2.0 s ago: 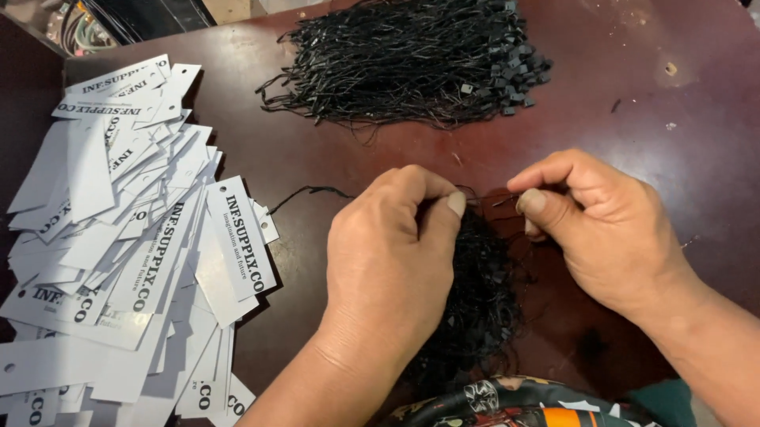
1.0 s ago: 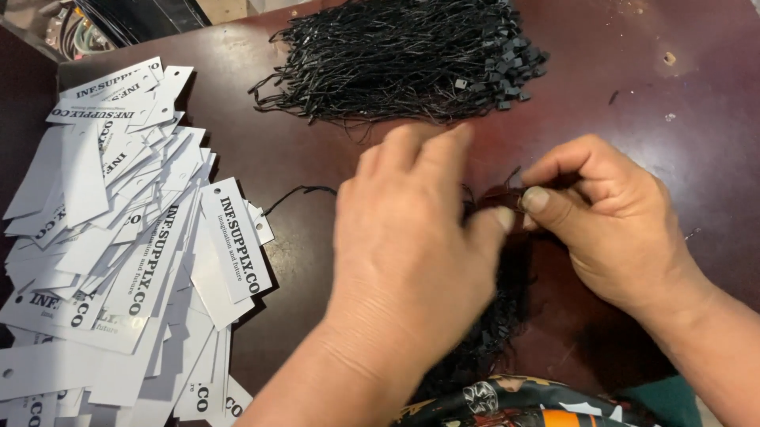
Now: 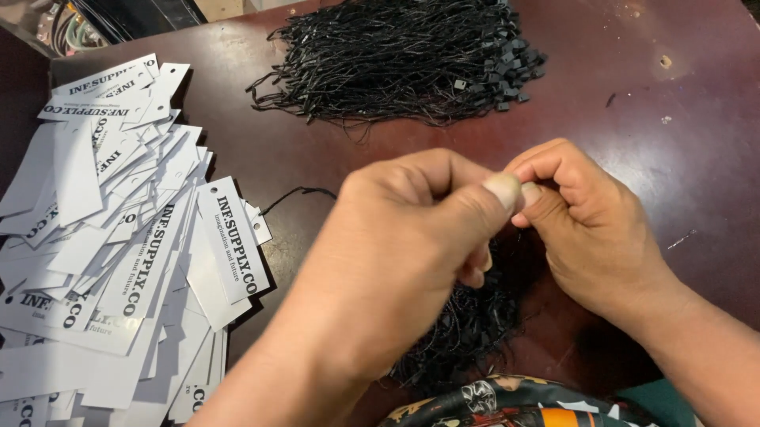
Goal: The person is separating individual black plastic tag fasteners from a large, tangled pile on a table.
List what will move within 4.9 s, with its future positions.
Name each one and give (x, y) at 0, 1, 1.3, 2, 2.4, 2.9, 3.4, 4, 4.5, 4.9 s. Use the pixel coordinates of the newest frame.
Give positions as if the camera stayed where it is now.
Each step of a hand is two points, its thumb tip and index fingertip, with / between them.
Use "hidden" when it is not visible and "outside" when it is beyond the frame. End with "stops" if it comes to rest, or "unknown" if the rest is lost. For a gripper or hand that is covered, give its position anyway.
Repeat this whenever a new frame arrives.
black string tag fastener: (520, 190) (531, 199) (520, 199) (429, 164) (425, 107) (418, 26) (419, 41) hidden hidden hidden
left hand: (514, 183)/(504, 225) (519, 216)/(511, 236) (504, 192)/(485, 249) (293, 168)/(307, 200) (284, 114)/(288, 163) (297, 57)/(292, 74) (308, 75)/(303, 90) (289, 64)/(293, 57) (474, 286)/(456, 231) (474, 266)/(455, 225)
right hand: (520, 187)/(510, 191) (538, 174)/(540, 173) (535, 173)/(531, 176) (560, 159)/(558, 159) (573, 87)/(569, 88) outside/(563, 19) (538, 3)/(536, 5) (578, 31)/(569, 7) (529, 258)/(525, 248) (497, 270)/(497, 271)

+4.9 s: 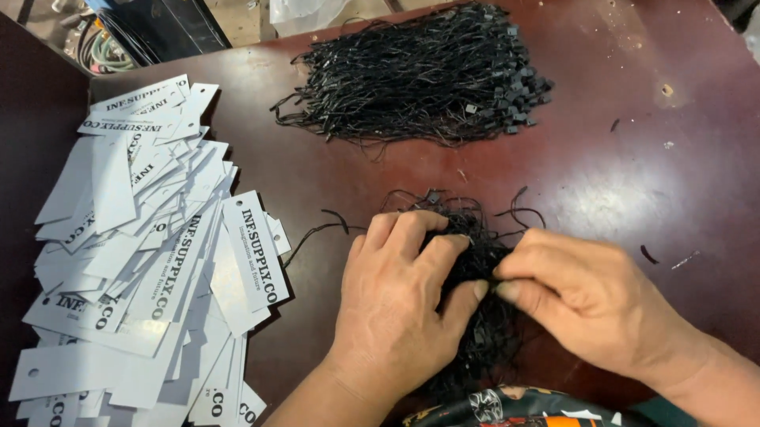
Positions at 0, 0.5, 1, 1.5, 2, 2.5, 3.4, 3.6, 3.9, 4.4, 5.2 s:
black string tag fastener: (494, 282) (521, 250) (515, 220) (523, 224) (510, 206) (513, 194) (484, 216) (484, 217) (473, 209) (494, 210) (511, 240)
left hand: (480, 282)/(463, 242) (472, 268)/(459, 234) (523, 242)/(521, 208) (548, 248)/(538, 189) (490, 217)/(491, 240) (487, 218)/(512, 192) (443, 221)/(455, 201) (429, 218)/(440, 209) (410, 201)/(406, 239) (464, 203)/(486, 224) (502, 276)/(522, 281)
right hand: (502, 286)/(502, 287) (529, 257)/(534, 251) (519, 201)/(533, 205) (526, 208)/(535, 204) (530, 196)/(527, 196) (533, 198)/(532, 196) (523, 210)/(523, 206) (527, 208)/(525, 205) (527, 209)/(523, 210) (527, 210)/(523, 216) (533, 208)/(529, 213)

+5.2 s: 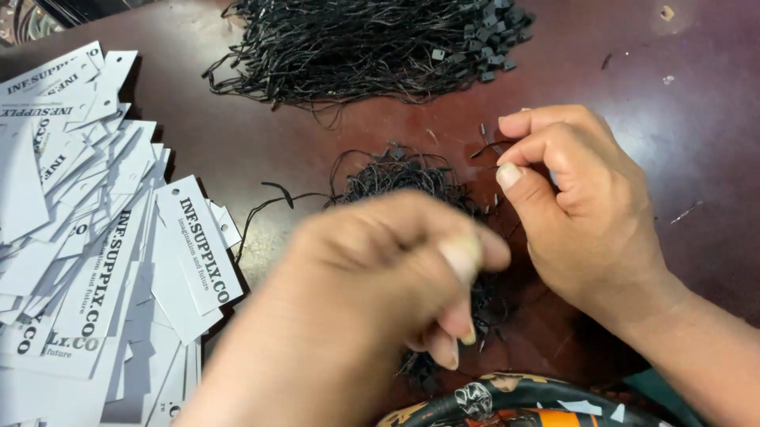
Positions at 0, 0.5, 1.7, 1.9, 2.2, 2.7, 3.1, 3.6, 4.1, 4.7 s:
black string tag fastener: (489, 208) (404, 161) (400, 55) (396, 43) (385, 40) (396, 29) hidden hidden hidden hidden
black string tag fastener: hidden hidden hidden hidden hidden hidden hidden (488, 241) (509, 226) (506, 223)
left hand: (477, 255)/(502, 259) (275, 175)/(303, 164) (267, 88)/(262, 106) (264, 69)/(262, 90) (271, 69)/(265, 86) (258, 59)/(257, 77) (327, 101)/(333, 105) (427, 204)/(421, 214) stops
right hand: (515, 166)/(511, 173) (523, 156)/(524, 163) (539, 13)/(538, 32) outside/(586, 17) unknown

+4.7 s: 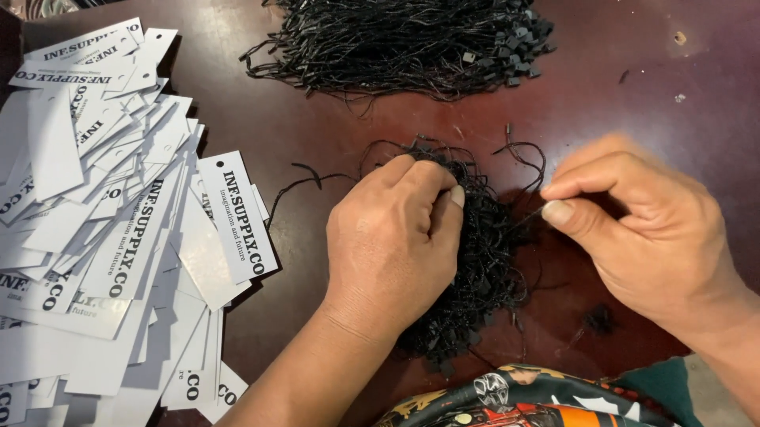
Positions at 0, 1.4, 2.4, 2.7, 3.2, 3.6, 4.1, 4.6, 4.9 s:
black string tag fastener: (528, 216) (488, 171) (494, 177) (496, 177) (508, 185) (490, 191) (514, 157) (474, 148) (466, 157)
left hand: (451, 191)/(446, 199) (460, 187)/(468, 204) (234, 118)/(219, 83) (306, 123)/(292, 81) (517, 225)/(522, 166) (447, 184)/(433, 222) (494, 163)/(494, 184) (412, 139)/(409, 179) (391, 165)/(384, 198)
right hand: (545, 203)/(551, 197) (496, 173)/(514, 164) (502, 178)/(519, 169) (503, 180)/(520, 171) (511, 181)/(522, 175) (533, 145)/(553, 146) (532, 142)/(552, 143) (538, 140)/(556, 140) (536, 139)/(559, 137)

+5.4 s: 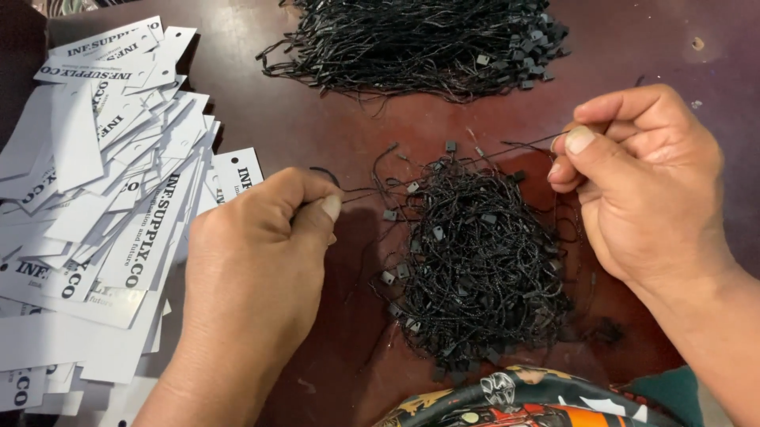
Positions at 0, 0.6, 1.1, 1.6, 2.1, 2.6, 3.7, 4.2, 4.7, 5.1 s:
black string tag fastener: (457, 165) (442, 169) (452, 100) (428, 1) (421, 7) outside (417, 1) hidden hidden hidden
left hand: (326, 204)/(342, 213) (316, 191)/(326, 202) (315, 107)/(290, 135) (300, 26)/(288, 32) (294, 39)/(290, 48) (297, 20)/(300, 26) (295, 50)/(304, 35) (278, 44)/(288, 33) (405, 155)/(405, 139) (457, 198)/(450, 182)
right hand: (566, 134)/(586, 116) (554, 155)/(541, 140) (588, 91)/(600, 69) outside outside outside outside outside (541, 172)/(529, 166) (534, 186)/(512, 168)

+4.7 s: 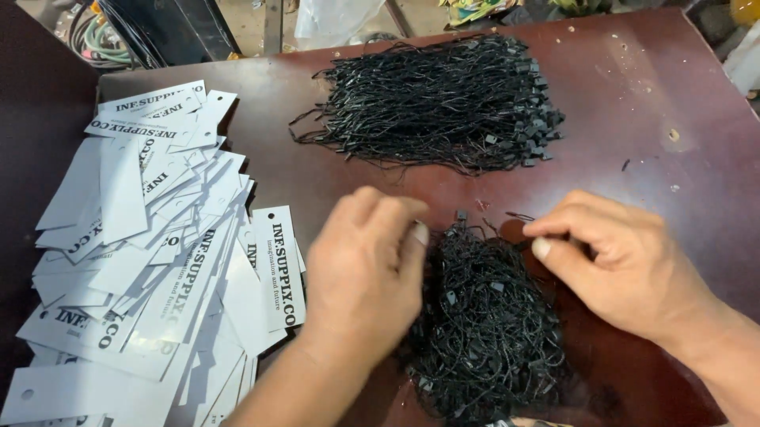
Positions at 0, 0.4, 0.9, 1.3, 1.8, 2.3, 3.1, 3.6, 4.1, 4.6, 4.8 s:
black string tag fastener: hidden (509, 248) (533, 250) (520, 252) (515, 251) (505, 250) (496, 233) (494, 239) (493, 248) (495, 245) (506, 265)
left hand: (419, 228)/(419, 212) (465, 269)/(458, 253) (454, 268)/(453, 251) (514, 282)/(456, 201) (503, 266)/(492, 262) (478, 265)/(481, 243) (474, 234)/(472, 251) (477, 250)/(466, 264) (480, 269)/(473, 277) (477, 256)/(462, 288) (497, 285)/(474, 302)
right hand: (538, 244)/(528, 238) (531, 255)/(512, 239) (548, 238)/(553, 243) (533, 249)/(516, 239) (528, 249)/(522, 242) (517, 250)/(517, 246) (523, 230)/(524, 227) (514, 232)/(520, 235) (520, 230)/(519, 231) (525, 228)/(523, 232) (524, 225)/(523, 233)

